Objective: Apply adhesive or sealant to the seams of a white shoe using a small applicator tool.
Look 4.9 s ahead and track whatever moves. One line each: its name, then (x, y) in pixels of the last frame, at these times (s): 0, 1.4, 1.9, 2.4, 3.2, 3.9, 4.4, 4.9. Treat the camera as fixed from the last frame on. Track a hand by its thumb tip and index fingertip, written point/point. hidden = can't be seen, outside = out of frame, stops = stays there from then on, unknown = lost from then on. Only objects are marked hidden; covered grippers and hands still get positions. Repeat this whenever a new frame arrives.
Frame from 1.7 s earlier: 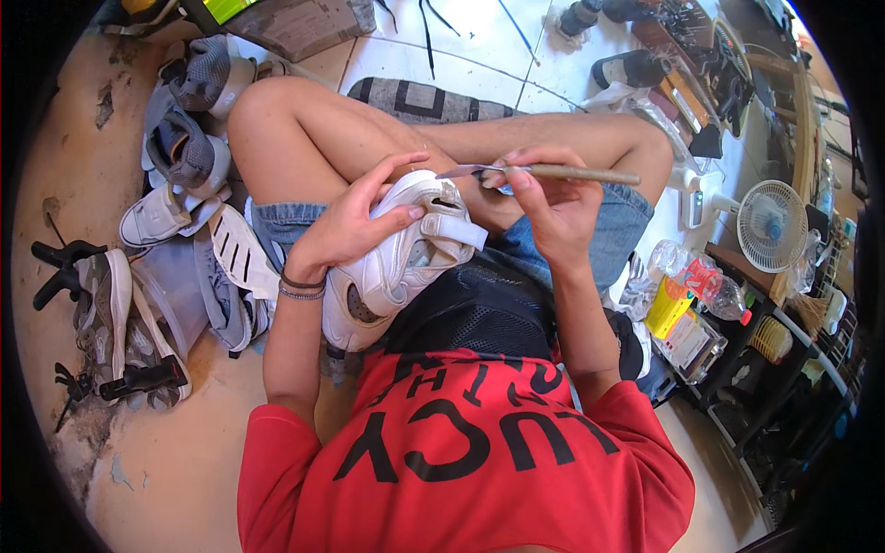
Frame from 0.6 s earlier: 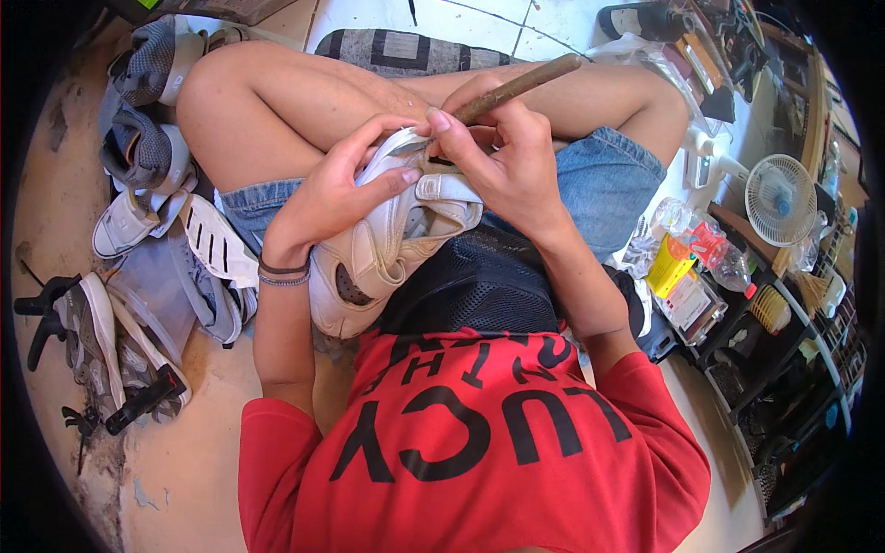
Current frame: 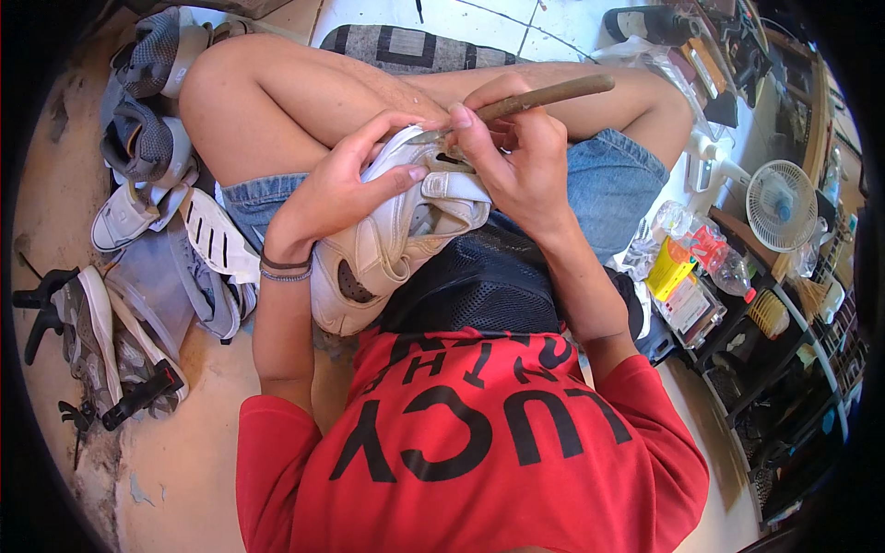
wooden-handled palette knife: (514, 105) (495, 112) (512, 111) (495, 72) (516, 115) (510, 115) (515, 97) (477, 73)
right hand: (452, 119)/(462, 113) (435, 130)/(448, 120) (447, 122)/(463, 116) (447, 89)/(456, 93) (464, 120)/(468, 123) (448, 130)/(456, 121) (460, 107)/(468, 110) (432, 96)/(438, 96)

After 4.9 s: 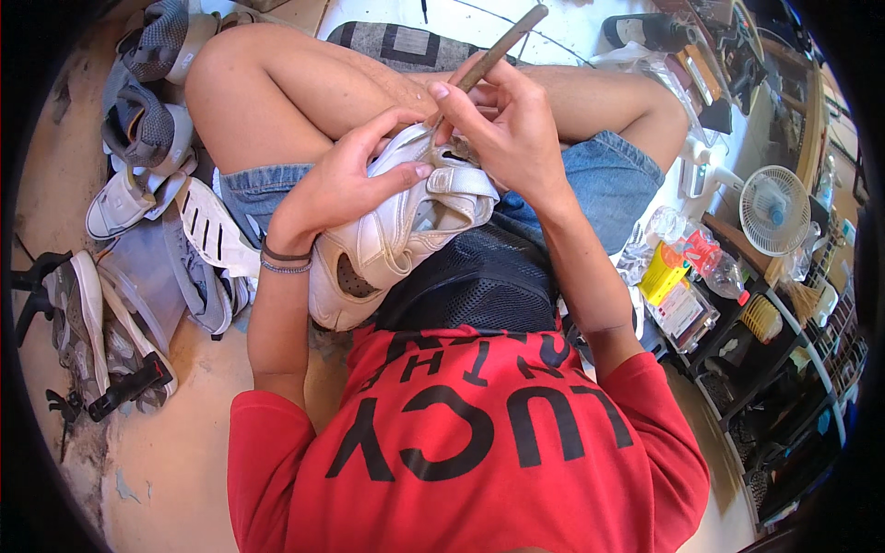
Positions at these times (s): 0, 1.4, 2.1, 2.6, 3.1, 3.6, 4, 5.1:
white strap shoe: (394, 229) (394, 229) (393, 229) (393, 225) (404, 209) (404, 209) (398, 217) (404, 209)
wooden-handled palette knife: (481, 69) (517, 130) (524, 119) (609, 118) (534, 130) (546, 127) (577, 118) (557, 123)
left hand: (425, 172)/(429, 124) (430, 174)/(438, 125) (426, 172)/(438, 128) (407, 139)/(424, 125) (356, 94)/(378, 129) (358, 94)/(372, 131) (370, 104)/(374, 128) (363, 96)/(383, 130)
right hand: (437, 90)/(442, 91) (467, 139)/(469, 126) (489, 125)/(483, 109) (593, 110)/(584, 107) (514, 136)/(530, 127) (521, 131)/(532, 126) (564, 111)/(558, 114) (533, 123)/(539, 119)

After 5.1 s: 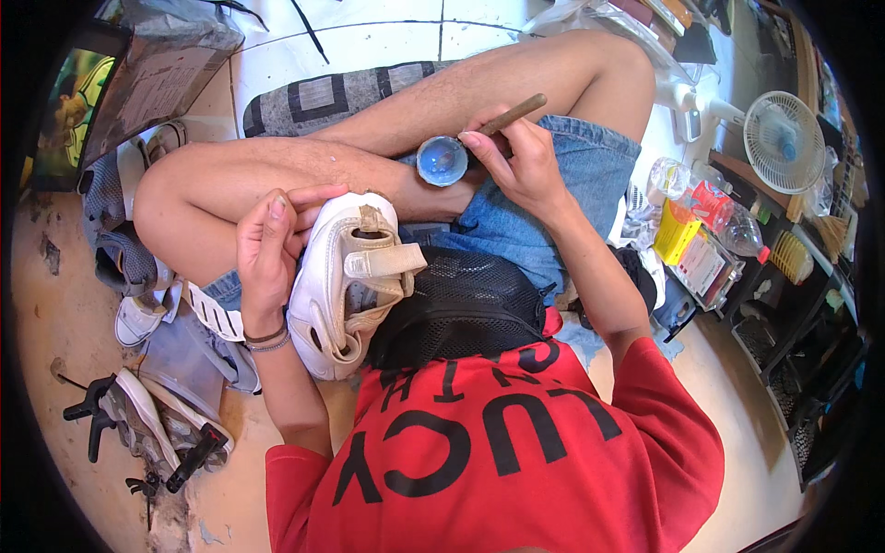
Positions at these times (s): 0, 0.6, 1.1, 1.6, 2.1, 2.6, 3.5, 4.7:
wooden-handled palette knife: (489, 129) (525, 135) (518, 114) (471, 143) (422, 161) (417, 151) (428, 199) (424, 193)
left hand: (272, 198)/(306, 216) (310, 200)/(313, 223) (350, 231)/(324, 187) (355, 237)/(334, 186) (357, 236)/(338, 184) (356, 230)/(334, 181) (357, 234)/(337, 186) (362, 241)/(340, 188)
right hand: (461, 139)/(468, 130) (484, 149)/(522, 149) (491, 121)/(505, 121) (426, 156)/(423, 130) (373, 178)/(387, 183) (367, 171)/(380, 177) (378, 219)/(379, 205) (402, 206)/(400, 198)

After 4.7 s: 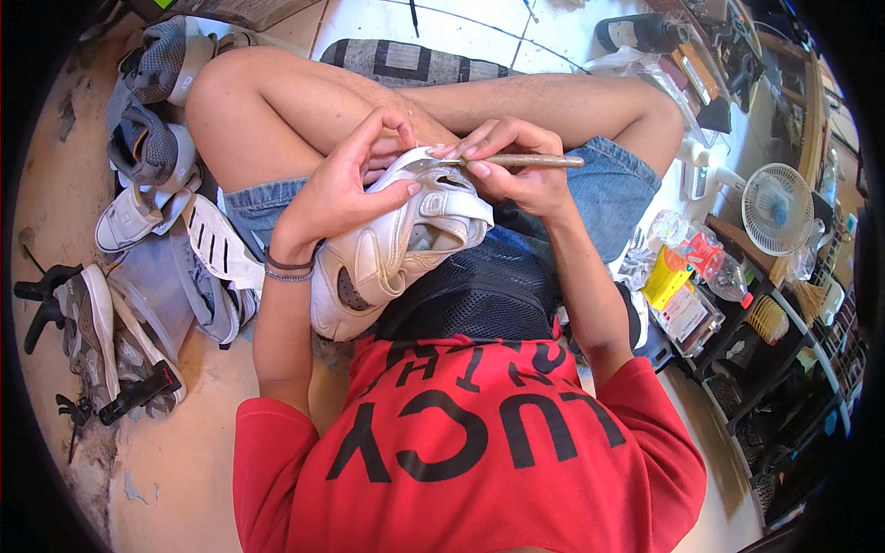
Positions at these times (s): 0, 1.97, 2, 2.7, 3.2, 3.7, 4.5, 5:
wooden-handled palette knife: (495, 160) (502, 156) (501, 157) (505, 138) (512, 137) (496, 97) (498, 139) (527, 135)
right hand: (471, 167)/(472, 159) (458, 152)/(468, 158) (458, 151)/(468, 157) (454, 143)/(469, 145) (463, 133)/(481, 142) (450, 90)/(464, 119) (448, 145)/(460, 146) (490, 132)/(496, 135)

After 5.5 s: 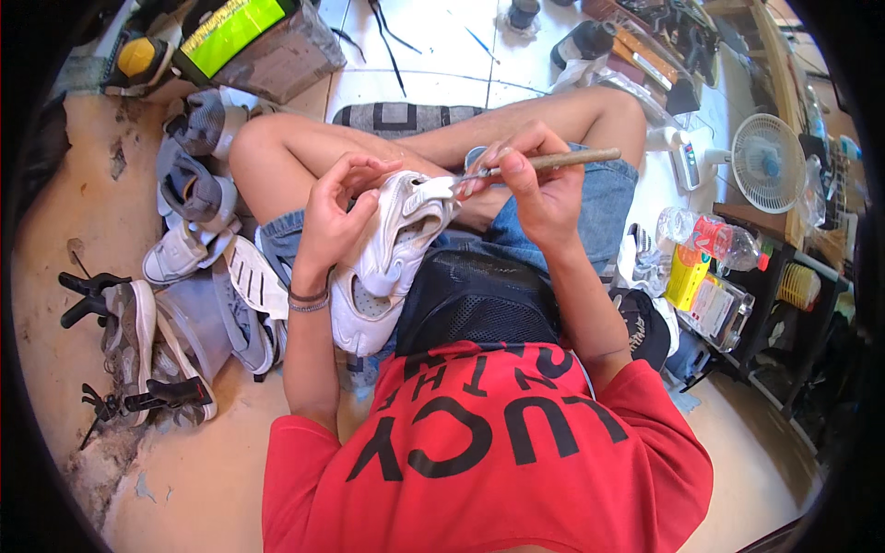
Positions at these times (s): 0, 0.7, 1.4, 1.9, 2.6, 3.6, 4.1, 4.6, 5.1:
white strap shoe: (389, 260) (400, 272) (451, 316) (419, 257) (366, 303) (402, 228) (391, 210) (382, 223) (347, 232)
wooden-handled palette knife: (532, 165) (512, 235) (558, 152) (466, 149) (448, 248) (477, 209) (457, 193) (438, 213) (399, 222)
left hand: (383, 187)/(387, 170) (423, 220)/(415, 213) (426, 282)/(399, 297) outside (218, 228)/(262, 229) (255, 198)/(301, 175) (276, 165)/(314, 166) (252, 192)/(295, 183) (235, 214)/(292, 206)
right hand: (504, 157)/(504, 164) (470, 244)/(477, 224) (546, 146)/(529, 134) (435, 213)/(445, 180) (431, 299)/(396, 297) (430, 257)/(391, 234) (419, 239)/(381, 212) (409, 258)/(374, 222) (382, 269)/(359, 225)

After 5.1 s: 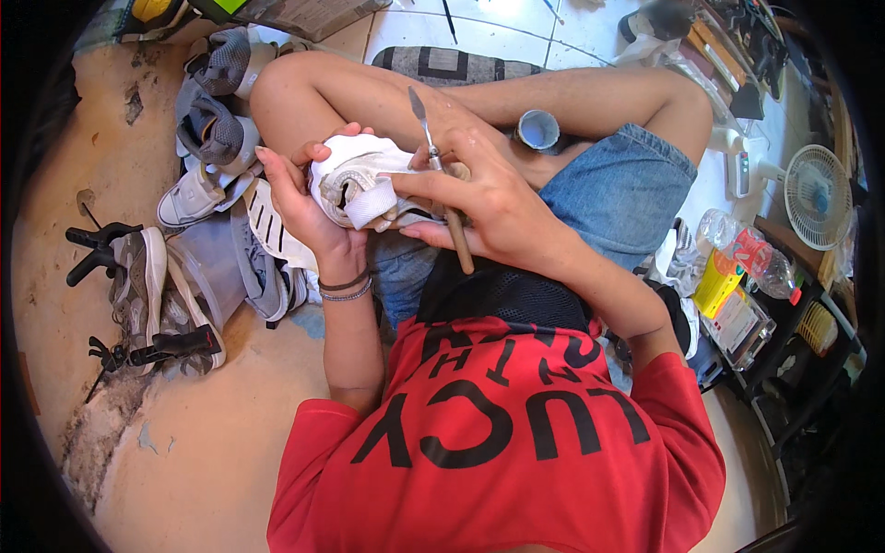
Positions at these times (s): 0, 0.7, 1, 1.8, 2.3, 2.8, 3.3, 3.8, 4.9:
white strap shoe: (380, 187) (406, 175) (405, 186) (388, 202) (388, 200) (399, 181) (421, 174) (496, 159) (609, 179)
wooden-handled palette knife: (441, 182) (543, 134) (632, 113) (550, 129) (565, 120) (652, 142) (582, 141) (711, 143) (682, 159)
left hand: (255, 159)/(320, 153) (243, 154)/(291, 164) (216, 173)/(251, 165) (215, 151)/(235, 150) (212, 153)/(233, 145) (235, 143)/(251, 154) (372, 215)/(360, 156) (436, 192)/(417, 155) (599, 259)/(601, 200)
right hand: (416, 232)/(396, 182) (489, 117)/(469, 92) (609, 113)/(613, 95) (541, 142)/(548, 124) (549, 131)/(555, 120) (607, 128)/(614, 115) (566, 141)/(574, 137) (712, 143)/(704, 133) (662, 153)/(677, 134)

